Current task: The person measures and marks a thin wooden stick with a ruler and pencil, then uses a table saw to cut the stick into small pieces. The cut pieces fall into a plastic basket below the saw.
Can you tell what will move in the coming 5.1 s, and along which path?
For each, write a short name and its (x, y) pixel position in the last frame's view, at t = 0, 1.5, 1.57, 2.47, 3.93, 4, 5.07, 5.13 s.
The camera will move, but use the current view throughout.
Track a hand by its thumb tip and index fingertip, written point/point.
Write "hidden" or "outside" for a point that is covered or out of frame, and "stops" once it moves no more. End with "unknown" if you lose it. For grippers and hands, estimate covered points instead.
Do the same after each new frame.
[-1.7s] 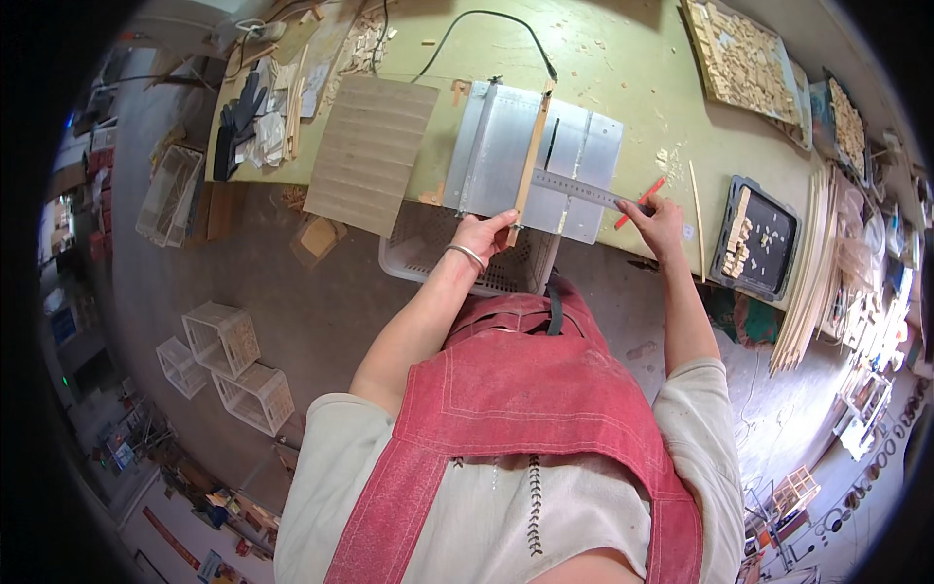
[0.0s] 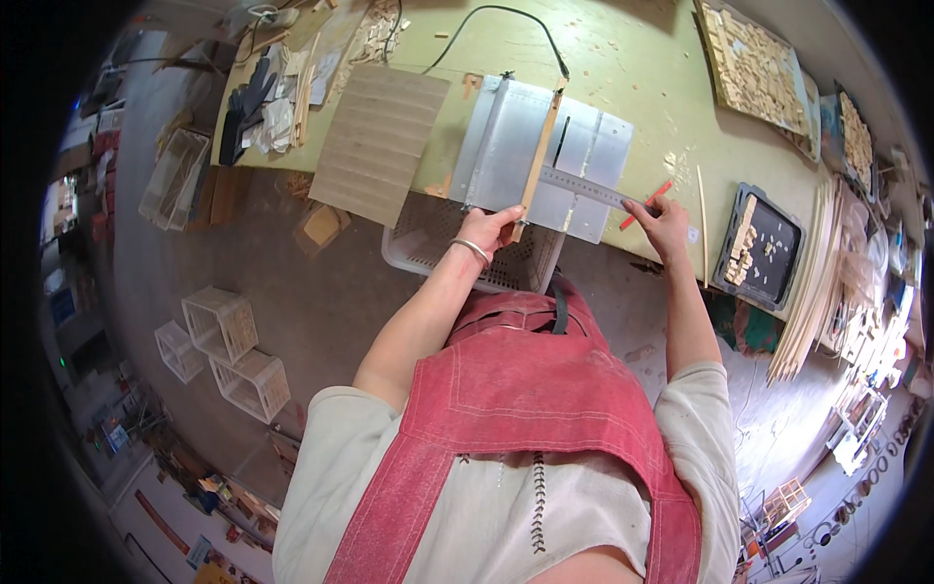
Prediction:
steel ruler: (606, 196) (506, 244) (507, 243) (494, 234) (487, 234) (485, 232) (497, 229) (495, 229)
left hand: (519, 208)/(515, 215) (522, 204)/(525, 211) (523, 204)/(525, 211) (517, 204)/(525, 208) (516, 203)/(519, 207) (517, 203)/(521, 207) (529, 204)/(533, 208) (529, 205)/(531, 209)
right hand: (625, 204)/(652, 220) (536, 264)/(537, 235) (535, 266)/(535, 237) (529, 251)/(537, 246) (535, 247)/(525, 215) (535, 242)/(523, 212) (542, 236)/(530, 213) (544, 234)/(530, 212)

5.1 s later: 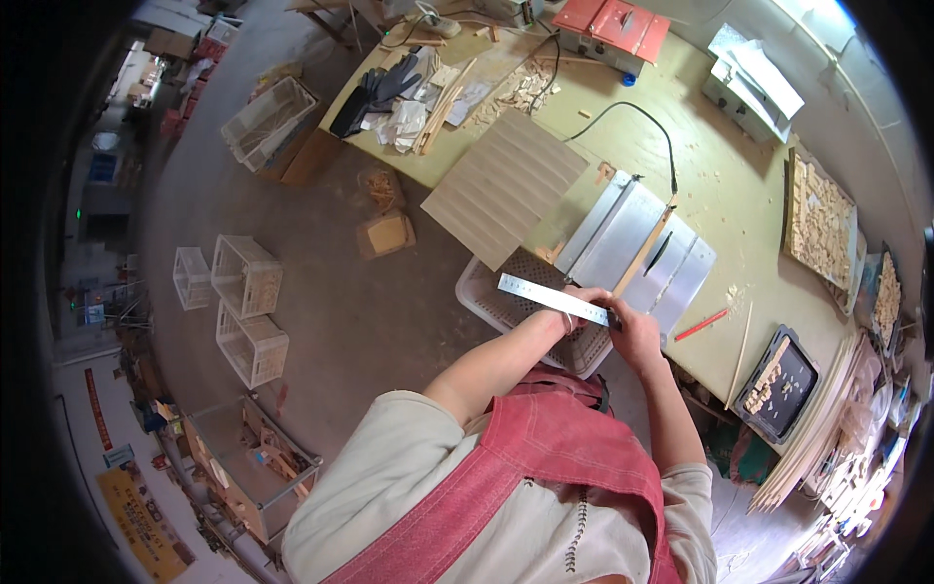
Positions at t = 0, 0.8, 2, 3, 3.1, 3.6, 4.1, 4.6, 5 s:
steel ruler: (572, 305) (572, 297) (577, 293) (699, 266) (697, 268) (694, 270) (694, 270) (700, 272) (666, 319)
wooden saw fence strip with bolts: (639, 260) (638, 256) (631, 257) stops
left hand: (604, 294)/(605, 299) (603, 291)/(603, 297) (592, 292)/(592, 294) (596, 296)/(586, 313) (597, 297)/(587, 314) (598, 297)/(588, 317) (598, 300)/(591, 319) (600, 298)/(592, 317) (600, 296)/(594, 310)
right hand: (611, 324)/(608, 301) (604, 317)/(609, 304) (594, 314)/(605, 311) (711, 278)/(728, 299) (709, 279)/(727, 299) (706, 283)/(725, 300) (707, 285)/(725, 301) (712, 294)/(729, 313) (681, 332)/(700, 349)

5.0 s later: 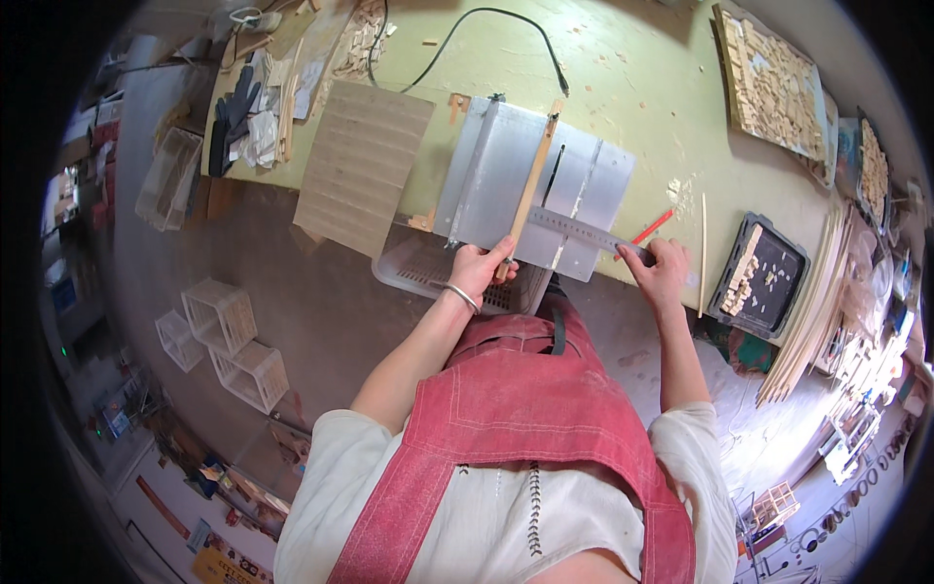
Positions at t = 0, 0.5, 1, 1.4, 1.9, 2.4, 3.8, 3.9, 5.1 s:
steel ruler: (598, 238) (598, 229) (613, 242) (487, 253) (481, 239) (551, 168) (523, 87) stops
left hand: (510, 236)/(510, 251) (511, 234)/(510, 248) (512, 232)/(512, 247) (514, 228)/(513, 240) (520, 217)/(523, 233) (505, 223)/(496, 214) (544, 144)/(554, 117) stops
right hand: (619, 250)/(648, 264) (618, 240)/(648, 254) (620, 262)/(648, 272) (523, 272)/(530, 254) (508, 255)/(520, 249) (584, 212)/(588, 205) (560, 134)/(559, 123) (559, 134)/(556, 122) (551, 128)/(561, 125)

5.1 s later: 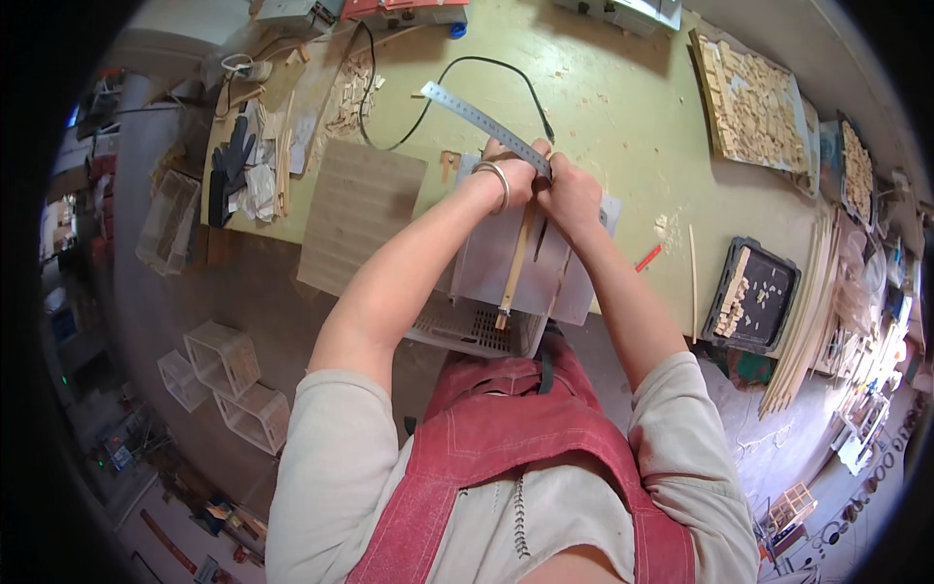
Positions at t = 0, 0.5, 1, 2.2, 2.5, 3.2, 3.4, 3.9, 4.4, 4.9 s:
steel ruler: (505, 137) (618, 177) (603, 212) (606, 208) (606, 207) (601, 210) (600, 209) (606, 210) (609, 208) (619, 211)
wooden saw fence strip with bolts: (520, 248) (522, 242) (522, 234) (525, 229) (525, 228) (521, 231) (520, 231) (524, 229) stops
left hand: (535, 186)/(538, 165) (528, 189)/(537, 144) (509, 265)/(519, 232) stops
right hand: (539, 178)/(549, 174) (643, 206)/(664, 233) (627, 224)/(655, 239) (628, 221)/(658, 235) (627, 221)/(657, 234) (622, 225)/(650, 238) (623, 225)/(650, 238) (624, 225)/(654, 239) (628, 224)/(658, 236) (638, 241)/(664, 256)

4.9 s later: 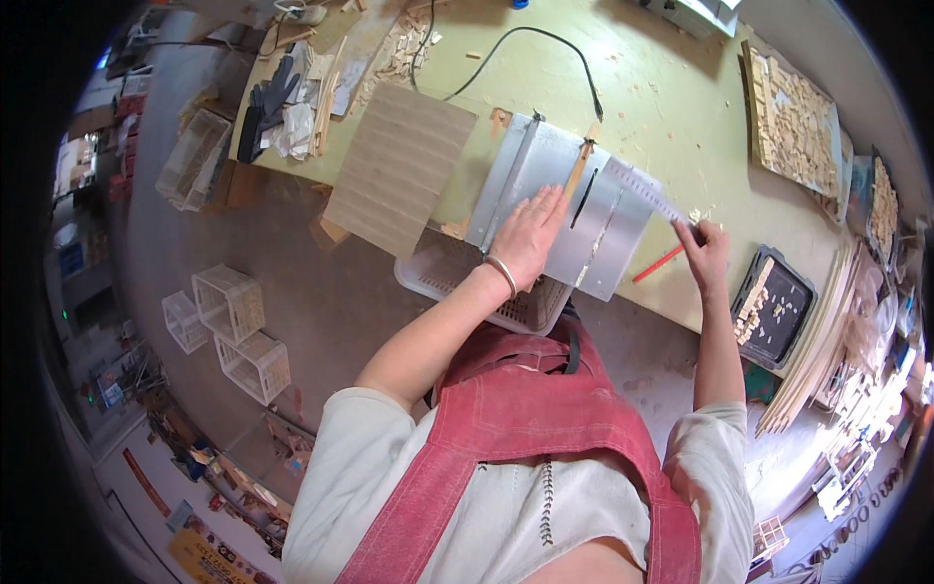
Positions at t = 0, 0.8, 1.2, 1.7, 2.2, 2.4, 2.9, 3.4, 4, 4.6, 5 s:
steel ruler: (655, 199) (622, 251) (623, 254) (685, 182) (694, 206) stops
black tray of small wood pieces: (772, 307) (772, 307) (772, 307) (772, 307) (772, 307) (772, 307) (772, 307) (772, 307) (764, 309) (779, 278) (792, 256)
wooden saw fence strip with bolts: (566, 196) (567, 195) (570, 191) (565, 194) (541, 214) (543, 210) (546, 197) (562, 218) stops
left hand: (546, 232)/(561, 197) (545, 230)/(563, 195) (546, 227)/(563, 194) (551, 217)/(564, 185) (562, 151)/(580, 116) (562, 154)/(584, 127) (568, 146)/(582, 114) (592, 247)/(612, 214) (561, 334)/(565, 313) (620, 335)/(627, 314) (749, 450)/(770, 429)
right hand: (671, 229)/(693, 249) (637, 265)/(664, 281) (640, 270)/(666, 287) (683, 204)/(696, 199) (571, 143)/(579, 139) (568, 146)/(573, 142) (611, 229)/(627, 220) (662, 377)/(664, 377) (723, 321)/(715, 323) (747, 287)/(739, 285) (761, 267)/(754, 267)

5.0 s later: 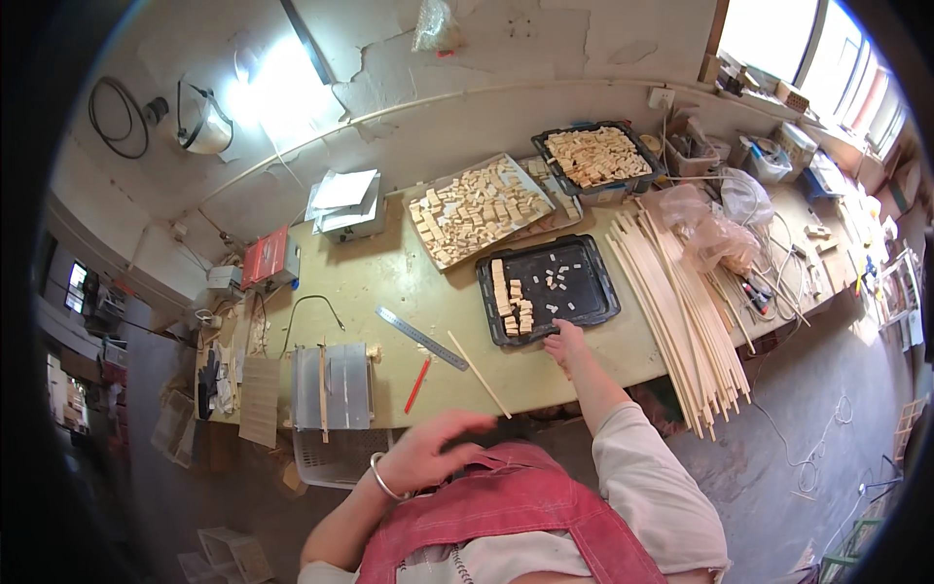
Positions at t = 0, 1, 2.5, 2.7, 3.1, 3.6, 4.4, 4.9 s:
long thin wooden stick: hidden hidden hidden hidden (498, 419) (444, 419) (422, 397) (417, 396)
left hand: (480, 454)/(491, 423) outside (461, 460)/(453, 450) (455, 460)/(449, 451) (392, 436)/(409, 423) (377, 413)/(391, 412) (380, 431)/(365, 400) (332, 451)/(325, 438)
right hand: (556, 322)/(558, 327) (600, 453)/(599, 454) (700, 352)/(703, 349) (711, 332)/(714, 341) (579, 433)/(590, 441) (436, 423)/(432, 412) (370, 409)/(365, 396) (369, 402)/(370, 398)

